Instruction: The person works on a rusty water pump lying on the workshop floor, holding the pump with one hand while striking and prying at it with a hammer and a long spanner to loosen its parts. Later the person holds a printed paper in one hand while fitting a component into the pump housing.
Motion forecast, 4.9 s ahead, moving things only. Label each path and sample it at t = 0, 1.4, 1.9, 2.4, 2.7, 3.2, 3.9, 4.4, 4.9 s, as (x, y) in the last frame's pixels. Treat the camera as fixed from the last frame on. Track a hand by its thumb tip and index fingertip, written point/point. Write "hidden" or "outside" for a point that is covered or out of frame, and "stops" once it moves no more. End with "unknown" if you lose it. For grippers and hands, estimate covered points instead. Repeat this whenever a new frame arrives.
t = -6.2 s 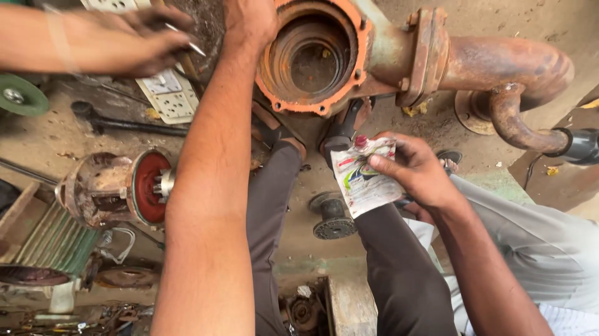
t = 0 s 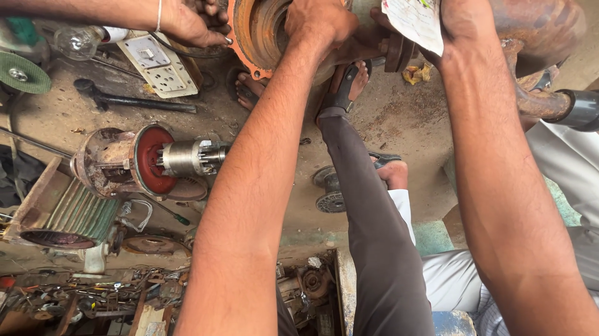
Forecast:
white printed grease packet: (415, 17) (378, 67) (380, 66) (386, 62) (384, 58) (384, 57) (378, 58) (376, 56) (397, 131)
left hand: (343, 25)/(333, 25) (337, 27)/(336, 33) (350, 36)/(343, 14) (353, 33)/(347, 9) (361, 34)/(348, 8) (356, 27)/(354, 18) (355, 14)/(352, 10) (358, 15)/(352, 21) (359, 15)/(352, 23)
right hand: outside (390, 46)/(369, 35) (392, 47)/(372, 33) (398, 40)/(376, 25) (400, 39)/(377, 25) (403, 39)/(379, 27) (398, 42)/(383, 29) (400, 42)/(384, 29) (411, 113)/(391, 118)

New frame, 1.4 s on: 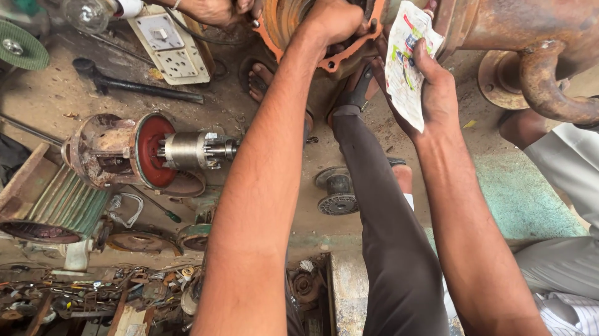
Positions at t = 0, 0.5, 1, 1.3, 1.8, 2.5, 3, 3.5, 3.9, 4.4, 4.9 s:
white printed grease packet: (408, 63) (411, 63) (418, 58) (415, 54) (415, 53) (408, 54) (405, 52) (428, 130) (397, 134) (417, 122) (411, 119)
left hand: (362, 21)/(360, 28) (378, 31)/(373, 7) (381, 28)/(379, 2) (390, 29)/(380, 1) (385, 22)/(383, 13) (384, 8)/(379, 5) (387, 10)/(379, 17) (386, 11)/(376, 19) (372, 37)/(365, 24) (361, 35)/(360, 24) (348, 32)/(345, 16)
right hand: (425, 42)/(401, 29) (426, 43)/(405, 28) (434, 35)/(410, 19) (436, 35)/(411, 19) (439, 35)/(412, 22) (433, 38)/(417, 24) (434, 38)/(417, 24) (445, 112)/(422, 116) (412, 116)/(393, 120) (434, 106)/(413, 104) (430, 102)/(411, 94)

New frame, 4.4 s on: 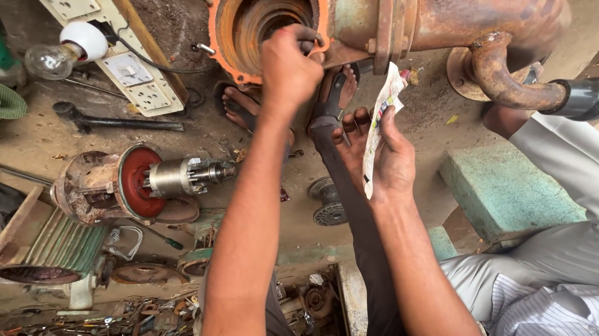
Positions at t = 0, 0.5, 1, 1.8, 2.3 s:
left hand: (318, 49)/(315, 39) (308, 47)/(304, 32) (324, 21)/(312, 25) (326, 25)/(317, 24) (327, 31)/(318, 26)
right hand: (394, 109)/(374, 110) (390, 106)/(370, 100) (391, 104)/(368, 100) (391, 101)/(363, 101) (392, 99)/(366, 96)

